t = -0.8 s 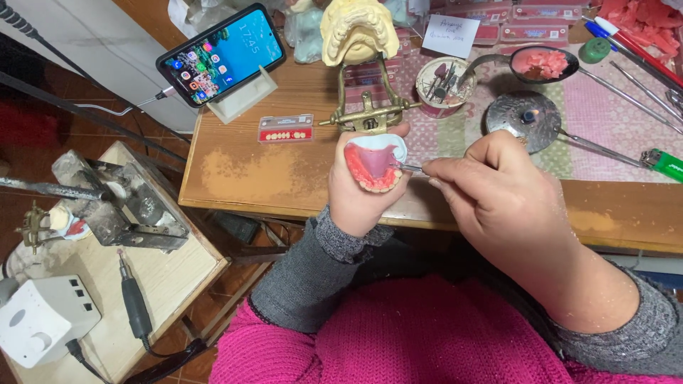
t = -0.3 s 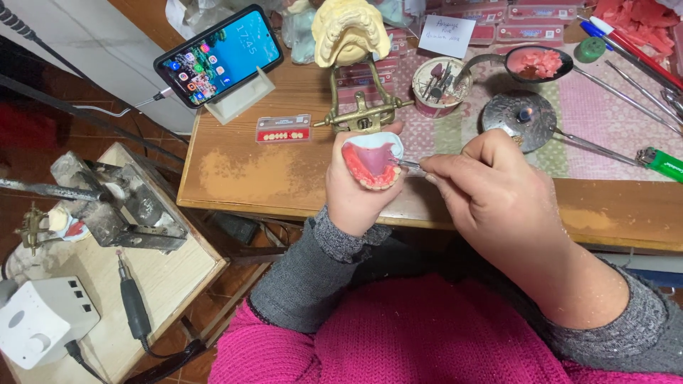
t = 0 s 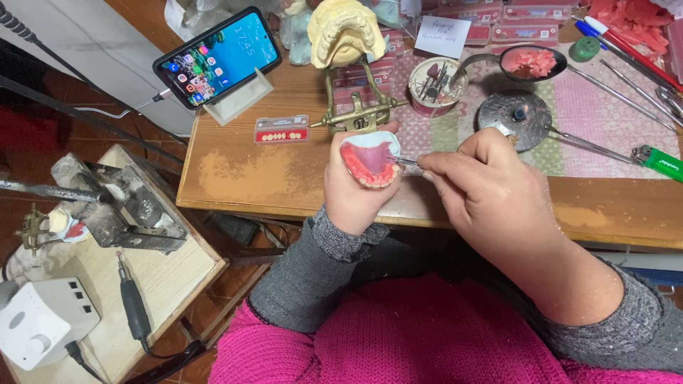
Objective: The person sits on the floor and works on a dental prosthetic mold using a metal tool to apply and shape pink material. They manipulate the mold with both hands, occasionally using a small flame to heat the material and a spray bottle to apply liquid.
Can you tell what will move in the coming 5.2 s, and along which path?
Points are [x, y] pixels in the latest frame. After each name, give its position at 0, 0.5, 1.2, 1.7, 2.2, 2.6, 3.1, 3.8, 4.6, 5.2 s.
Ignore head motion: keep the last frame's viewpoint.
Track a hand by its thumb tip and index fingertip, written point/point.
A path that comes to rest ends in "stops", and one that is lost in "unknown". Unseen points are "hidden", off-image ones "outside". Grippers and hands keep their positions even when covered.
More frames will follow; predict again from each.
brass articulator with dental casts and pink wax denture: [359, 113] [356, 113] [352, 115] [354, 114] [358, 114] [357, 115] [360, 114] [339, 108] [334, 115] [350, 126]
metal wax carving tool: [409, 162] [409, 160] [410, 158] [411, 163] [405, 171] [405, 164] [412, 160] [488, 139] [660, 117] [660, 117]
left hand: [403, 172]/[371, 136] [403, 169]/[370, 136] [403, 172]/[368, 137] [400, 169]/[368, 137] [398, 172]/[369, 138] [400, 169]/[369, 138] [401, 168]/[370, 137] [377, 162]/[348, 132] [361, 176]/[352, 138] [353, 183]/[343, 120]
right hand: [429, 177]/[425, 164] [430, 175]/[427, 162] [431, 175]/[425, 161] [431, 174]/[426, 159] [428, 178]/[421, 167] [422, 176]/[418, 162] [432, 173]/[433, 158] [536, 179]/[518, 142] [411, 214]/[421, 146] outside

